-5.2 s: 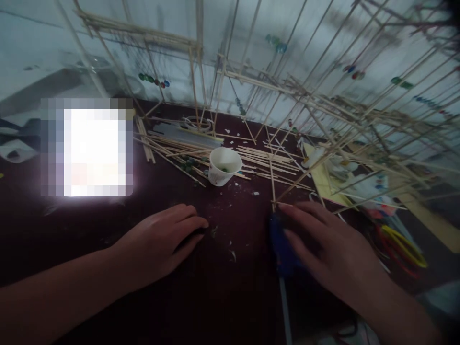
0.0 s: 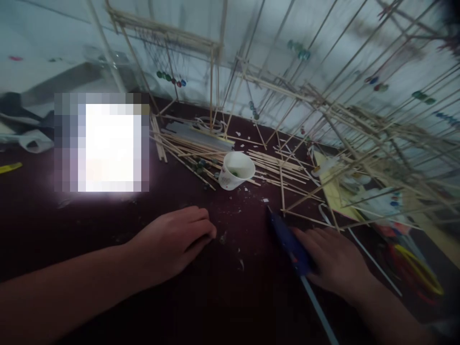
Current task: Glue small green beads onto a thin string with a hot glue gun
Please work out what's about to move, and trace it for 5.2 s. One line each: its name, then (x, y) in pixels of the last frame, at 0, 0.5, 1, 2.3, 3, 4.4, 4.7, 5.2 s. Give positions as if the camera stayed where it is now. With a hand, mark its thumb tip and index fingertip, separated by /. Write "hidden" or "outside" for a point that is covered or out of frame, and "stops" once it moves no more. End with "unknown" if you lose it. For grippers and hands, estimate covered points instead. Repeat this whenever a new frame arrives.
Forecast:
blue hot glue gun: (295, 251) (291, 246) (294, 239) stops
right hand: (306, 251)/(292, 233) (309, 258)/(293, 225) (277, 239)/(267, 230) (242, 242)/(234, 249) (245, 249)/(239, 248) (249, 246)/(230, 246) (247, 246)/(224, 232) (248, 246)/(223, 233)

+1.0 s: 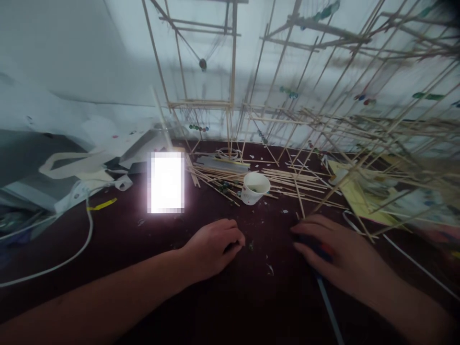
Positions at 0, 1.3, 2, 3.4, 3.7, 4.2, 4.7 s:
right hand: (298, 240)/(289, 234) (268, 247)/(263, 254) (271, 253)/(267, 252) (275, 251)/(258, 252) (274, 251)/(252, 240) (274, 251)/(250, 240) (273, 249)/(251, 233)

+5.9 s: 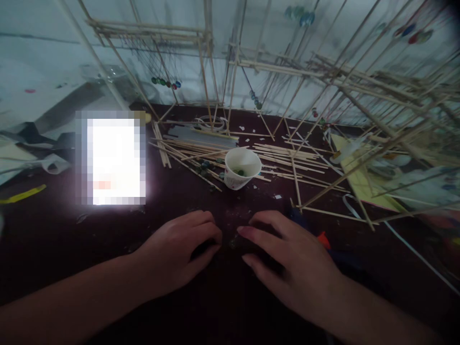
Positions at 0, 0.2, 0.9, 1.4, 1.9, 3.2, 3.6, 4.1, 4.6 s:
right hand: (251, 248)/(236, 230) (239, 252)/(233, 242) (236, 244)/(229, 243) (234, 249)/(225, 239) (237, 249)/(224, 229) (259, 236)/(247, 237) (262, 235)/(244, 235) (265, 244)/(238, 245) (262, 243)/(237, 243)

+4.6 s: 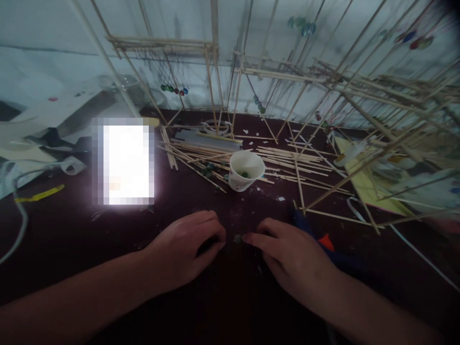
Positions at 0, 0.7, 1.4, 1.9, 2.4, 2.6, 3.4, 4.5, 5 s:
small green bead: (237, 239) (237, 239) (226, 221) (218, 208) (203, 168) (198, 156) (156, 47) (205, 138) hidden
left hand: (219, 239)/(222, 247) (217, 234)/(225, 238) (233, 249)/(239, 255) (211, 184)/(204, 187) (203, 121)/(196, 125) (197, 92)/(190, 99) outside (167, 80)/(160, 78) (177, 96)/(172, 95)
right hand: (266, 243)/(241, 243) (266, 239)/(245, 232) (261, 270)/(236, 273) (281, 251)/(271, 241) (253, 255)/(243, 229) (248, 259)/(239, 231) (296, 222)/(286, 210) unknown

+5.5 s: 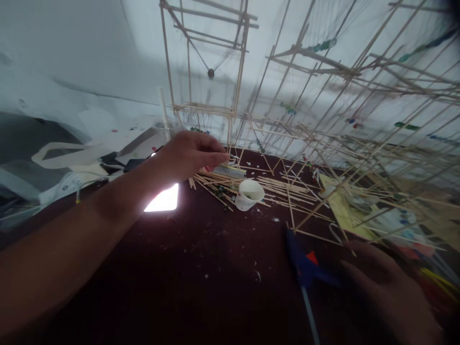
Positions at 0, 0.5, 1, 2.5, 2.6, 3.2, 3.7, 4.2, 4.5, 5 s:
small green bead: hidden hidden (254, 222) (264, 236) stops
left hand: (227, 160)/(225, 162) (244, 171)/(239, 172) (271, 197)/(262, 200) (271, 218)/(261, 219) (272, 221)/(262, 222) (270, 228)/(261, 229) (263, 226)/(256, 227) (252, 234)/(245, 235) stops

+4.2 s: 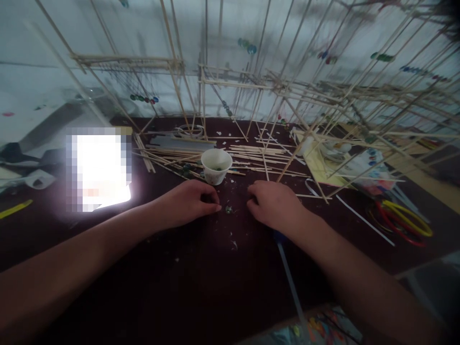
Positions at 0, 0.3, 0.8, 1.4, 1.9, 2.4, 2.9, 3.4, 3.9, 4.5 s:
left hand: (222, 209)/(216, 211) (222, 210)/(215, 212) (220, 211)/(215, 215) (219, 213)/(214, 217) (216, 213)/(211, 216) (212, 213)/(206, 217) (209, 210)/(205, 214) (191, 211)/(195, 212) (188, 186)/(186, 186) (226, 215)/(228, 208)
right hand: (252, 198)/(251, 202) (252, 200)/(253, 203) (240, 204)/(221, 197) (234, 205)/(227, 205) (241, 205)/(230, 206) (238, 208)/(231, 212) (236, 210)/(230, 212) (238, 208)/(230, 206) (244, 187)/(233, 186) (251, 183)/(240, 180)

